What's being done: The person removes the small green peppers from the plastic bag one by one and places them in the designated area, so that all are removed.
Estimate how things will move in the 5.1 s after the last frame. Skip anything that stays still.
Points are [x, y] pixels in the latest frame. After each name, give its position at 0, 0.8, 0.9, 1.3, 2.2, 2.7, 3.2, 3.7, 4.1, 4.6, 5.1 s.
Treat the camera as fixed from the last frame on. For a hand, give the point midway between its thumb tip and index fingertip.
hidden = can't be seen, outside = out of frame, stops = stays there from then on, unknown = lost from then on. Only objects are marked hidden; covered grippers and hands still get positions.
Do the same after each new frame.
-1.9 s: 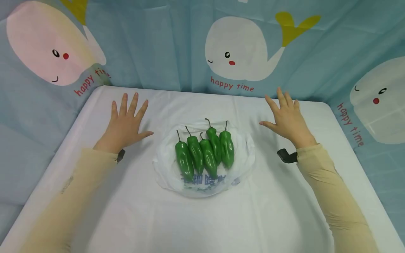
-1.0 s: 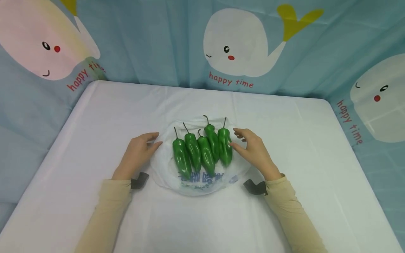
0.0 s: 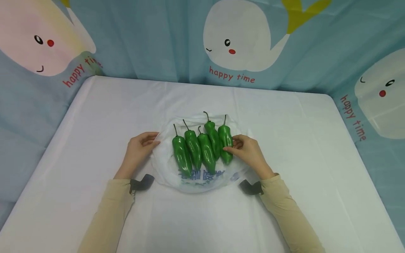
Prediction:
green pepper: [225, 143] [229, 146] [229, 148] [231, 143] [242, 122] [251, 115] [251, 114] [250, 114] [246, 111] stops
right hand: [225, 145] [229, 147] [229, 148] [232, 145] [243, 124] [251, 117] [252, 114] [254, 120] stops

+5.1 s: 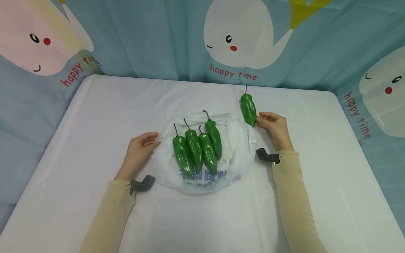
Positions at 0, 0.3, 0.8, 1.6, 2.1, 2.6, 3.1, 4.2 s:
right hand: [255, 116] [259, 113] [247, 114] [221, 129] [216, 132] [212, 134] [212, 134] [220, 136]

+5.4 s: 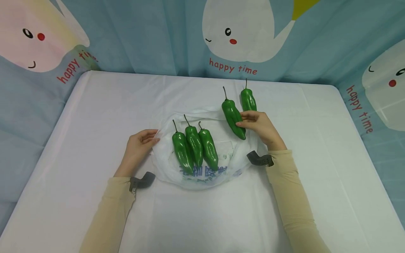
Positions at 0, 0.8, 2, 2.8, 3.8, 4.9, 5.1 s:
green pepper: [234, 119] [257, 107] [263, 109] [262, 108] [260, 104] stops
right hand: [235, 119] [257, 108] [265, 108] [265, 115] [262, 111] [255, 106] [247, 108]

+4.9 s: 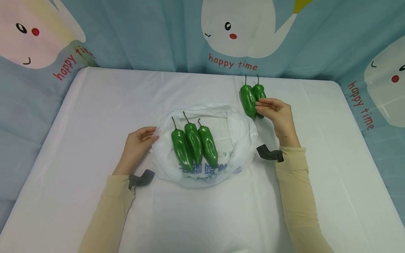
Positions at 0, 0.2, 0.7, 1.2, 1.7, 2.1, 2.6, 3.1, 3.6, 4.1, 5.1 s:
green pepper: [209, 146] [209, 146] [209, 146] [209, 146] [209, 146] [208, 147] [208, 146] [221, 139] [220, 140] [218, 141] [226, 126]
right hand: [256, 103] [248, 105] [226, 117] [215, 128] [208, 134] [204, 136] [204, 136] [216, 129] [217, 137] [218, 138] [229, 123]

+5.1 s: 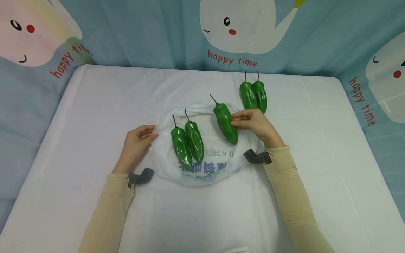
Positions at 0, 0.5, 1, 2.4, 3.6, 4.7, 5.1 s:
green pepper: [226, 124] [234, 116] [243, 111] [278, 106] [273, 101] stops
right hand: [229, 120] [238, 114] [246, 108] [280, 104] [274, 97] [280, 104] [278, 102]

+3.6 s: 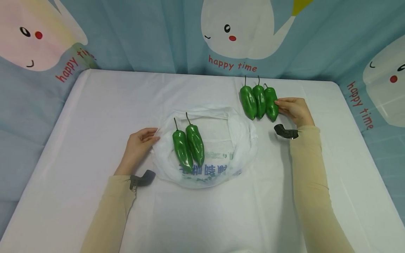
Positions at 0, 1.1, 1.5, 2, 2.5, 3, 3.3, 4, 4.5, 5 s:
right hand: [274, 101] [279, 107] [277, 105] [263, 105] [248, 111] [234, 119] [222, 125] [202, 142] [200, 143] [198, 145]

